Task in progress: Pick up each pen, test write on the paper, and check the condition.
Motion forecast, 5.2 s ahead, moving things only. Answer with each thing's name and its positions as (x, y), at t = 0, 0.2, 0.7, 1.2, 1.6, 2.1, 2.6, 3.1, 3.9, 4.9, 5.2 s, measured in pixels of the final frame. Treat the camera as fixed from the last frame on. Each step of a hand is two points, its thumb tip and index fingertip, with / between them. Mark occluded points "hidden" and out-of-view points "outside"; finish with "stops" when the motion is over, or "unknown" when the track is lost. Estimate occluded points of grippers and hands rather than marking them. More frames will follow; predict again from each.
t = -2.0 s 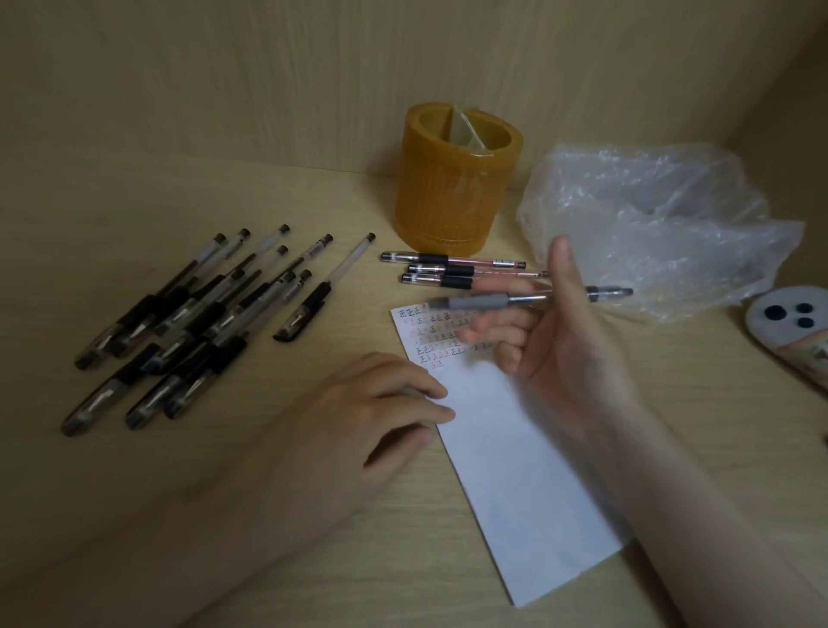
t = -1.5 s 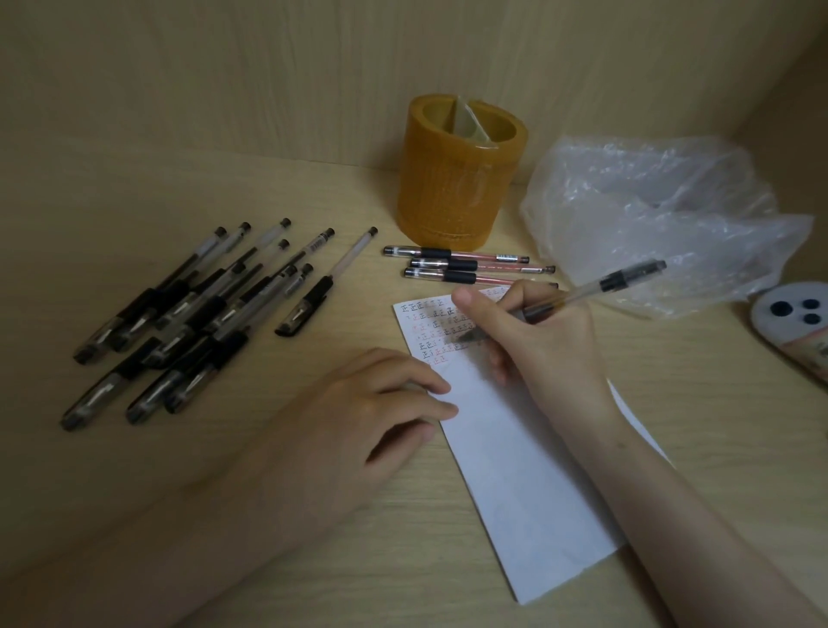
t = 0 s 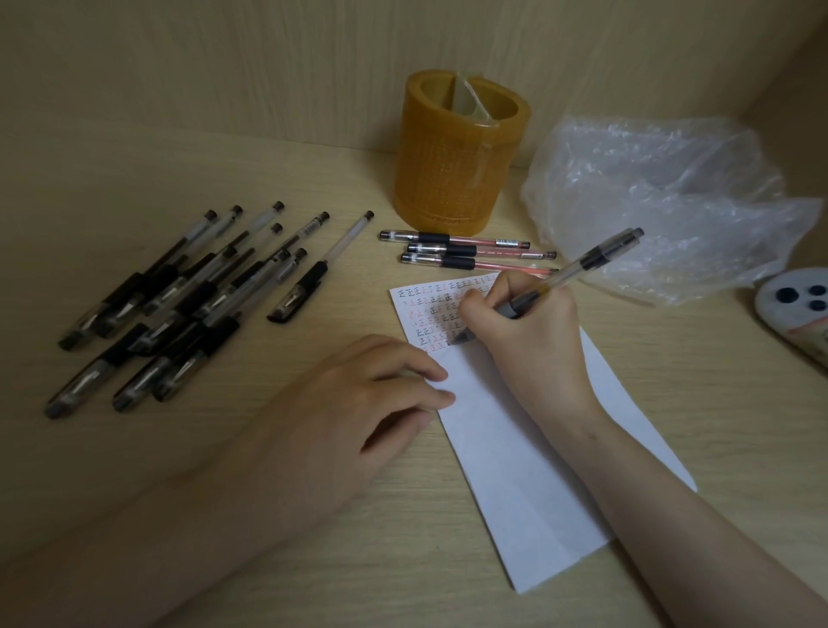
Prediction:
grey-grip retractable pen: (546, 286) (548, 285) (545, 288) (547, 285) (572, 277) (586, 293) (559, 331) (508, 245) (466, 235) stops
clear black-capped gel pen: (322, 267) (322, 267) (322, 267) (322, 267) (322, 267) (322, 267) (322, 267) (322, 267) (323, 266) (470, 309) (477, 329)
red-ink gel pen with black grip: (477, 264) (477, 264) (477, 264) (477, 264) (477, 264) (477, 264) (477, 264) (477, 264) (477, 264) (488, 284) (484, 290)
red-ink gel pen with black grip: (481, 251) (481, 251) (481, 251) (481, 251) (481, 251) (481, 251) (481, 251) (481, 251) (481, 251) (495, 265) (492, 266)
left hand: (433, 414)/(453, 406) (435, 414)/(455, 405) (433, 417)/(456, 405) (430, 410)/(446, 404) (432, 411)/(455, 402) (433, 411)/(456, 403) (431, 412)/(454, 404) (431, 411)/(458, 402) (309, 312)/(310, 269) (418, 339)/(433, 344) (433, 357)/(432, 370)
right hand: (464, 295)/(485, 329) (465, 291)/(486, 325) (461, 294)/(484, 328) (467, 298)/(489, 327) (538, 230)/(513, 300) (634, 190)/(606, 277) (604, 203)/(586, 263) (565, 210)/(524, 238) (515, 251)/(483, 238) (423, 322)/(434, 321) (436, 328)/(460, 333)

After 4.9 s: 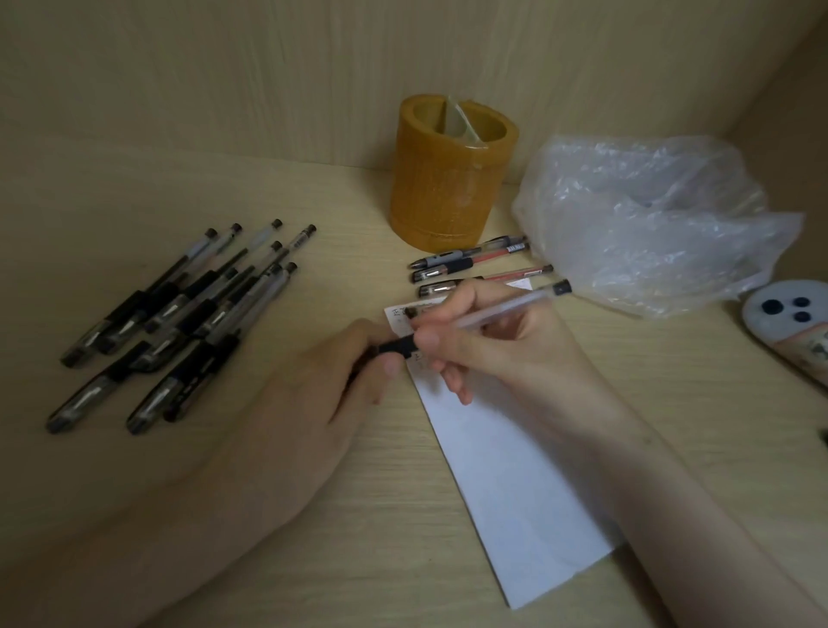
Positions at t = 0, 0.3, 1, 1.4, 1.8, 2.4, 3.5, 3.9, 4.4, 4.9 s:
clear black-capped gel pen: (459, 325) (466, 344) (539, 299) (537, 302) (534, 302) (538, 302) (536, 303) (541, 299) (545, 292) (480, 328)
left hand: (410, 354)/(424, 359) (423, 373)/(424, 384) (439, 441)/(451, 405) (449, 441)/(453, 401) (446, 437)/(448, 399) (445, 437)/(447, 405) (446, 435)/(452, 398) (448, 439)/(454, 401) (396, 367)/(424, 302) (425, 377)/(432, 301)
right hand: (415, 338)/(426, 337) (427, 343)/(451, 348) (467, 294)/(491, 336) (466, 299)/(489, 339) (463, 301)/(484, 339) (467, 300)/(488, 341) (466, 308)/(487, 343) (474, 309)/(497, 341) (506, 247)/(499, 288) (436, 306)/(478, 338)

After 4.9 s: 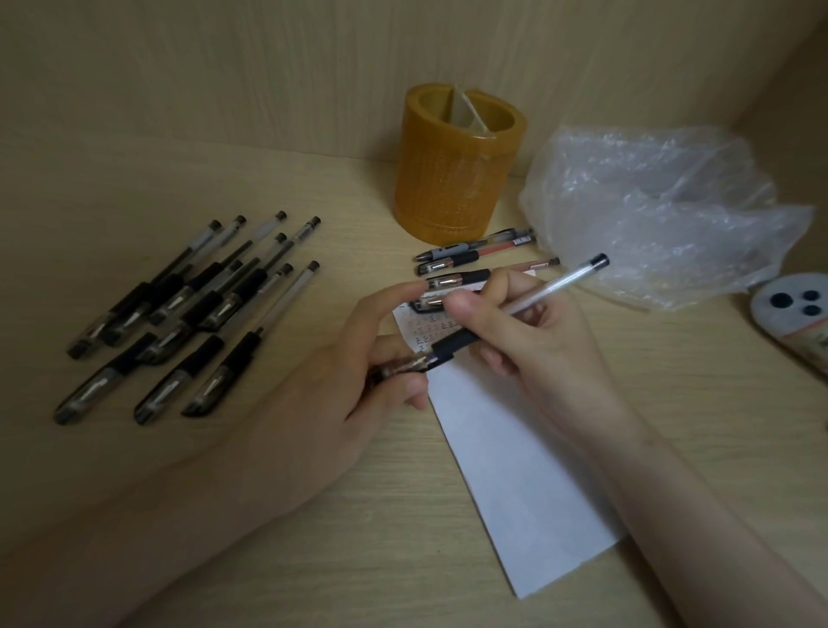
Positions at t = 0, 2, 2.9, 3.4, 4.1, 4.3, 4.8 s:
black-capped gel pen with barcode label: (252, 339) (252, 339) (329, 301) (422, 309) (504, 269) (498, 292) (524, 305)
left hand: (433, 370)/(440, 293) (466, 412)/(491, 406) (338, 311)/(361, 279) (403, 325)/(410, 336) (483, 270)/(484, 312) (475, 311)/(474, 330) (507, 326)/(499, 337)
right hand: (445, 298)/(486, 331) (609, 181)/(547, 170) (423, 310)/(407, 305) (455, 269)/(420, 292) (534, 213)/(494, 244) (531, 233)/(501, 270) (494, 267)/(519, 292)

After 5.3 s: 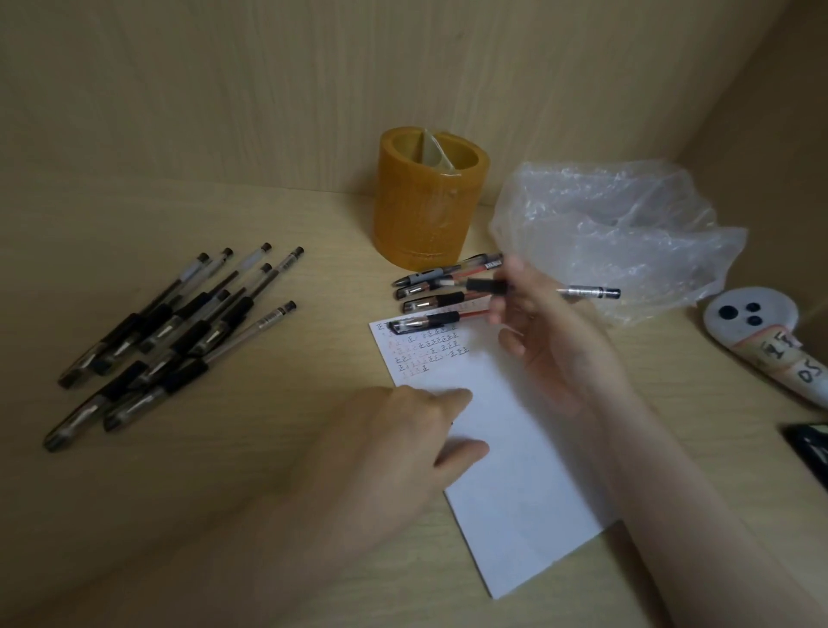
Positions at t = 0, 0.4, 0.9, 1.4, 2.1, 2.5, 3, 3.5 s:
black-capped gel pen with barcode label: (528, 289) (526, 319) (517, 314) (510, 315) stops
left hand: (499, 426)/(469, 390) (500, 426)/(487, 368) (502, 427)/(482, 353) (499, 429)/(478, 359) stops
right hand: (504, 263)/(492, 279) (448, 289)/(462, 333) (448, 319)/(464, 350) (446, 317)/(462, 351) (446, 322)/(466, 352) stops

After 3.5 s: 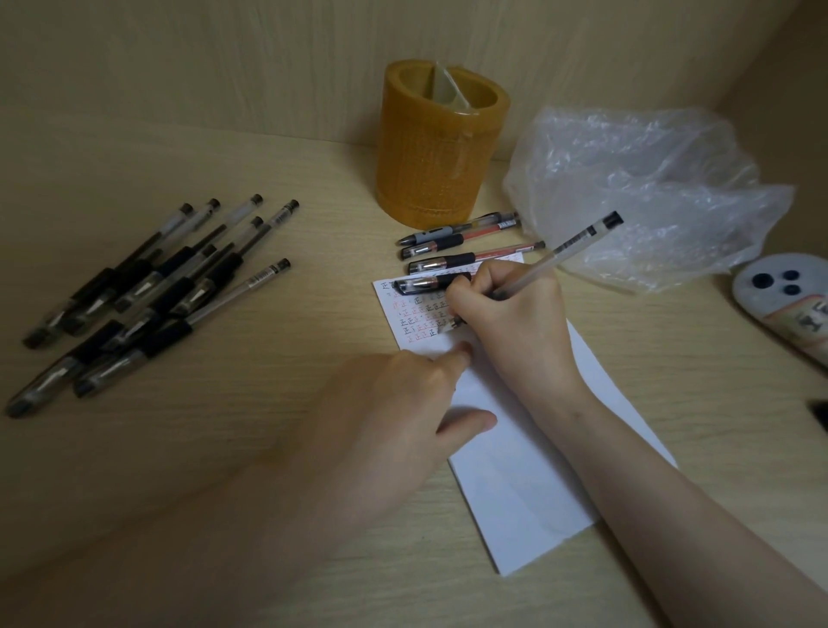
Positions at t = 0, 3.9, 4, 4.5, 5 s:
black-capped gel pen with barcode label: (532, 274) (585, 262) (584, 263) (552, 251) (478, 258)
left hand: (509, 402)/(489, 332) (461, 388)/(488, 365) (474, 386)/(511, 367) (439, 314)/(411, 270) (424, 294)/(419, 288)
right hand: (454, 290)/(478, 317) (498, 222)/(512, 273) (511, 214)/(493, 254) (493, 222)/(505, 267) (461, 246)/(443, 264)

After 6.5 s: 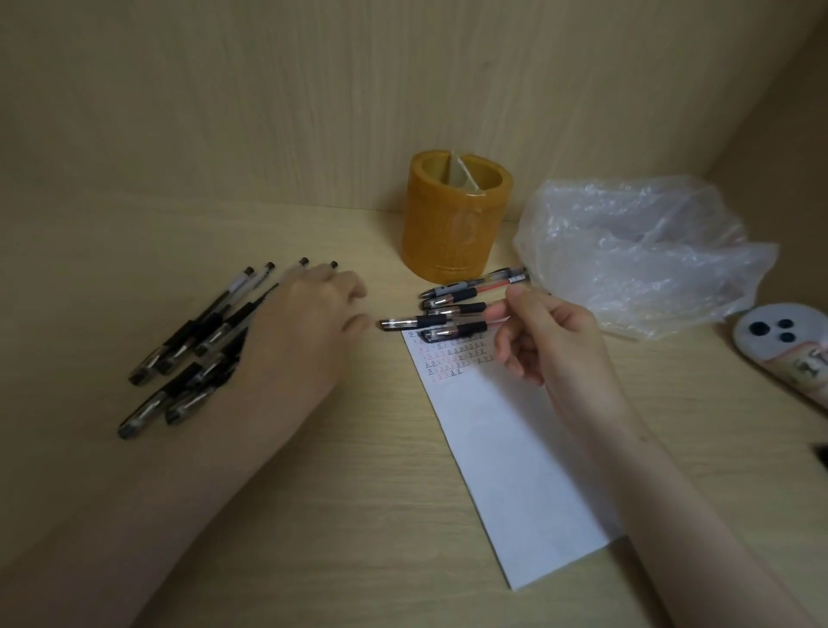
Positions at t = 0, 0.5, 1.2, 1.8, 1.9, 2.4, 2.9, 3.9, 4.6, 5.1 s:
black-capped gel pen with barcode label: (233, 370) (301, 328) (498, 314) (501, 322) (505, 320) (500, 326) (501, 325) (543, 316) (538, 321) (537, 320)
left hand: (367, 305)/(365, 285) (370, 277)/(380, 258) (463, 340)/(458, 340) (465, 343)/(465, 376) (471, 339)/(467, 374) (460, 348)/(478, 381) (474, 348)/(473, 382) (495, 438)/(499, 392) (493, 441)/(495, 398) (492, 442)/(493, 400)
right hand: (510, 282)/(487, 315) (508, 287)/(485, 317) (479, 299)/(479, 309) (468, 317)/(481, 330) (473, 314)/(484, 330) (467, 320)/(487, 336) (464, 319)/(477, 340) (468, 304)/(506, 347) (485, 321)/(503, 352) (487, 322)/(504, 350)

